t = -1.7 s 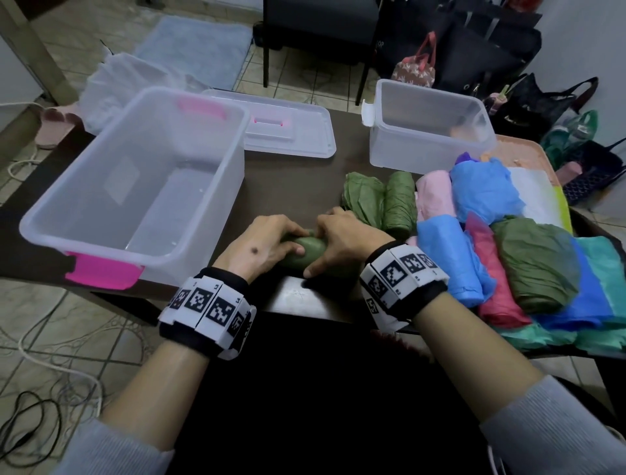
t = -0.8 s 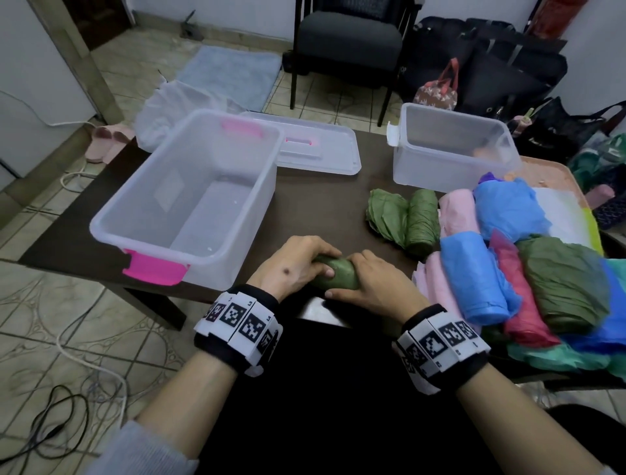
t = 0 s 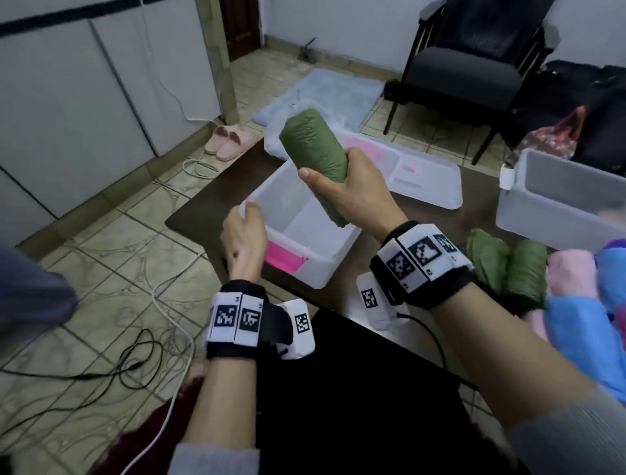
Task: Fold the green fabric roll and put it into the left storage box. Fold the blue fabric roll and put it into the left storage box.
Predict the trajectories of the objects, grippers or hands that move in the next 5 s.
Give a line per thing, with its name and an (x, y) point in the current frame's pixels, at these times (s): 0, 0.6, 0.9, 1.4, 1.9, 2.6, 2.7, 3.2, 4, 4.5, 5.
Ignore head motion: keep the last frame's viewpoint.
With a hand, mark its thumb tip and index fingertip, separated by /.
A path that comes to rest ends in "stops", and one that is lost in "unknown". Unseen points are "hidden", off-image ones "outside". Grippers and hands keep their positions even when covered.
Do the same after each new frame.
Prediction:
green fabric roll: (319, 162) (317, 227) (311, 247) (311, 249) (320, 243) stops
blue fabric roll: (585, 338) (585, 338) (585, 338) (585, 338) (585, 338) (585, 338) (581, 327) (586, 318) (451, 274) (450, 287) (467, 283)
clear storage box with pink latches: (313, 208) (359, 196) (365, 194) (356, 194) (335, 207) (330, 202) stops
left hand: (247, 198)/(255, 208) (259, 224)/(275, 222) (263, 229)/(277, 225) (263, 226)/(275, 226) (266, 199)/(270, 204) (458, 280)/(443, 252) (464, 309)/(439, 276) (452, 324)/(431, 284) (398, 261)/(397, 244) (452, 269)/(421, 247) (497, 226)/(484, 206)
right hand: (298, 169)/(328, 167) (300, 247)/(334, 222) (302, 236)/(325, 234) (301, 233)/(310, 232) (381, 214)/(380, 192) (567, 287)/(586, 280) (581, 307)/(617, 302) (571, 305)/(605, 304) (450, 268)/(461, 252) (431, 330)/(440, 291) (444, 333)/(432, 301)

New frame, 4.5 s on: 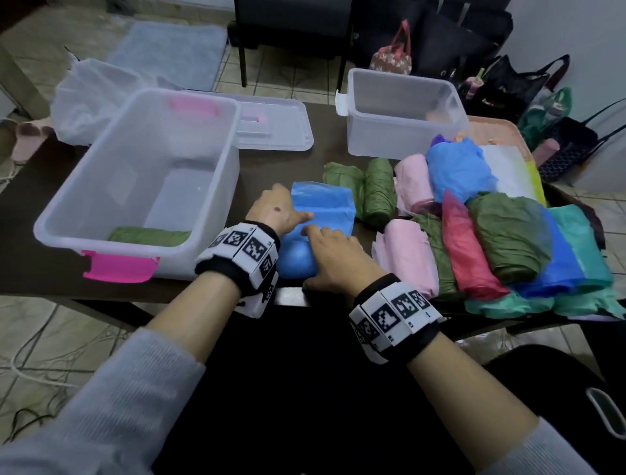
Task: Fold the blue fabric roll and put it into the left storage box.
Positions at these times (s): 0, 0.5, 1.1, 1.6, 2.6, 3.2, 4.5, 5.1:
blue fabric roll: (313, 230) (320, 222) (311, 228) (311, 229) (303, 228) (310, 219) (304, 226) (308, 251)
left hand: (311, 212)/(280, 199) (328, 156)/(311, 139) (325, 235)/(328, 215) (318, 240)/(329, 211) (298, 249)/(300, 243) (308, 250)/(307, 233) (296, 227)/(295, 227) (295, 250)/(302, 232)
right hand: (308, 278)/(307, 237) (319, 275)/(302, 250) (314, 284)/(303, 255) (315, 293)/(300, 258) (305, 280)/(311, 241) (315, 254)/(308, 232) (300, 247)/(306, 228) (303, 271)/(313, 245)

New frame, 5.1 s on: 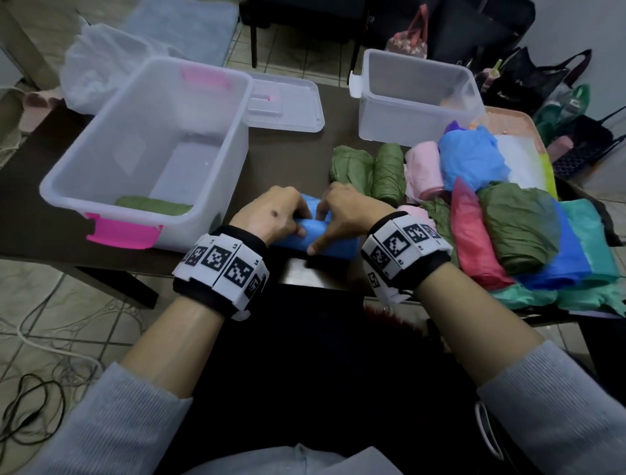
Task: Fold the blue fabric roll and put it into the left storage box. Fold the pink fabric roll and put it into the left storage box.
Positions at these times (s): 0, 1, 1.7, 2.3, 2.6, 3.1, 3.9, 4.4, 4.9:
blue fabric roll: (315, 232) (304, 209) (112, 83) (172, 173) (166, 175) (175, 178) (175, 191) stops
pink fabric roll: (417, 215) (417, 215) (417, 215) (417, 215) (417, 215) (417, 215) (417, 215) (417, 215) (372, 249)
clear storage box with pink latches: (155, 153) (155, 153) (163, 138) (170, 124) (168, 123) (167, 122) (170, 160) (163, 156) (163, 156)
left hand: (301, 230)/(309, 213) (294, 146)/(291, 132) (67, 174)/(91, 187) (74, 189)/(98, 194) (71, 191)/(95, 194) (74, 186)/(97, 192) (68, 163)/(89, 177) (339, 209)/(320, 178) (336, 239)/(324, 211)
right hand: (308, 251)/(319, 226) (299, 225)/(323, 207) (118, 112)/(157, 90) (157, 178)/(194, 167) (155, 168)/(163, 150) (151, 148)/(157, 139) (230, 132)/(223, 150) (393, 185)/(400, 172) (364, 221)/(384, 208)

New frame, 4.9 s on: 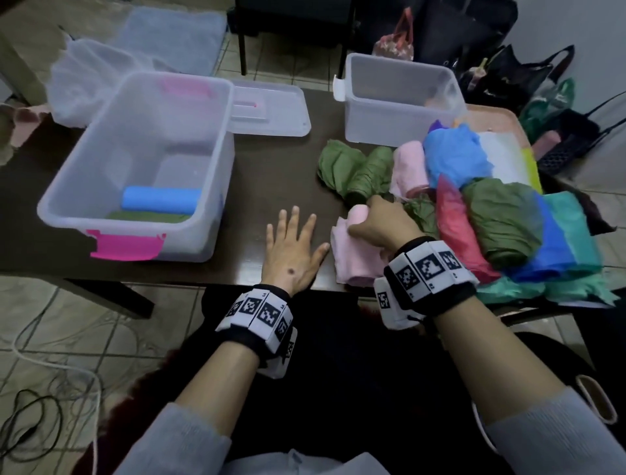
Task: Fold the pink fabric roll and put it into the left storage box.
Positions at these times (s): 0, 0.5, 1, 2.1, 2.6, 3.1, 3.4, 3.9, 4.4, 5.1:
pink fabric roll: (356, 249) (313, 232) (311, 218) (306, 212) (296, 214) (293, 222) (294, 224) (292, 218) (290, 210) (293, 202)
left hand: (325, 241)/(313, 214) (304, 221)/(301, 236) (291, 171)/(297, 164) (308, 145)/(304, 124) (316, 220)/(311, 187) (316, 222)/(312, 189) (315, 220)/(312, 187) (311, 196)/(306, 190) (293, 223)/(299, 221) (280, 208)/(288, 207)
right hand: (351, 222)/(371, 208) (320, 206)/(334, 200) (337, 226)/(304, 215) (318, 270)/(296, 242) (303, 274)/(289, 243) (302, 283)/(292, 249) (301, 282)/(294, 256) (295, 264)/(299, 244) (294, 237)/(301, 219) (307, 232)/(302, 211)

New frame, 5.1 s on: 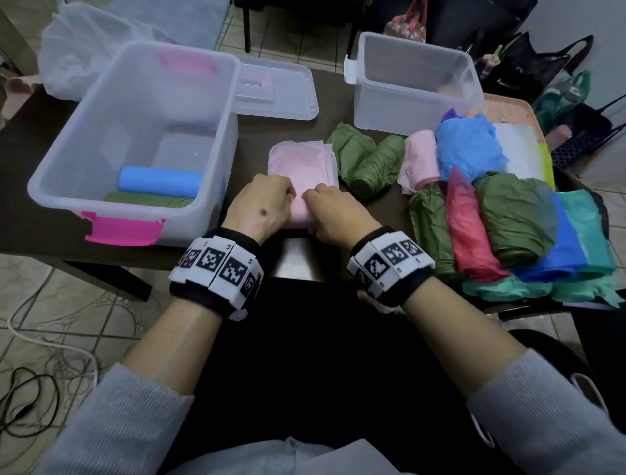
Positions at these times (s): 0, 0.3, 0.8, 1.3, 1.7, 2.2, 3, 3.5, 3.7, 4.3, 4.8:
pink fabric roll: (302, 191) (305, 192) (316, 210) (310, 212) (308, 204) (311, 214) (305, 197) (170, 49) (123, 61) (172, 139) (174, 142)
clear storage box with pink latches: (144, 143) (144, 143) (144, 143) (144, 143) (144, 143) (144, 143) (144, 143) (156, 150) (155, 146) (152, 125) (150, 126)
left hand: (284, 196)/(292, 194) (295, 228)/(297, 194) (310, 236)/(306, 220) (299, 231)/(304, 202) (297, 210)/(300, 190) (295, 230)/(306, 201) (303, 160)/(307, 129) (59, 142)/(43, 160) (53, 150)/(76, 160) (47, 177)/(74, 186) (48, 174)/(74, 180)
right hand: (311, 222)/(307, 199) (308, 225)/(308, 193) (327, 237)/(317, 222) (322, 217)/(308, 197) (317, 217)/(311, 196) (307, 252)/(309, 180) (295, 210)/(312, 200) (172, 73)/(194, 62) (125, 84)/(154, 68) (158, 143)/(184, 125) (165, 122)/(182, 126)

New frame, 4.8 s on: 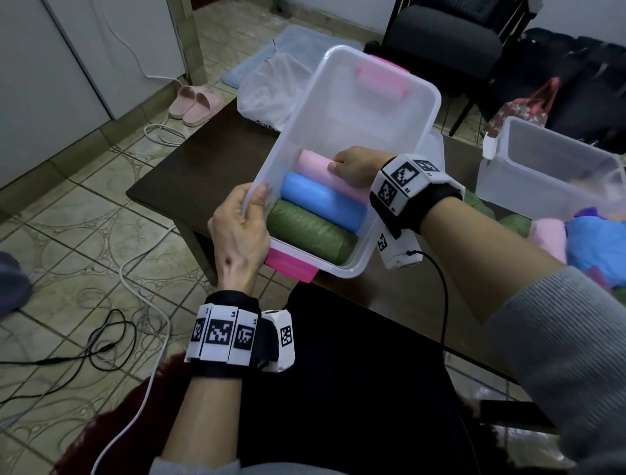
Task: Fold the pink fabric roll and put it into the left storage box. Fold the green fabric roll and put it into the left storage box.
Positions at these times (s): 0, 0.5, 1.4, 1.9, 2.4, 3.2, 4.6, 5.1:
loose green fabric roll: (501, 217) (501, 217) (486, 234) (445, 256) (473, 248) (450, 268) (463, 256) (464, 246)
left hand: (261, 180)/(266, 187) (266, 164)/(270, 173) (450, 280)/(450, 255) (424, 227)/(402, 239) (462, 221)/(448, 205) (455, 267)/(465, 251) (432, 290)/(437, 259) (435, 263)/(440, 248)
right hand: (335, 158)/(339, 162) (403, 136)/(414, 109) (506, 238)/(493, 229) (429, 295)/(435, 265) (447, 308)/(445, 280) (440, 315)/(431, 282) (443, 273)/(455, 266) (445, 289)/(447, 248)

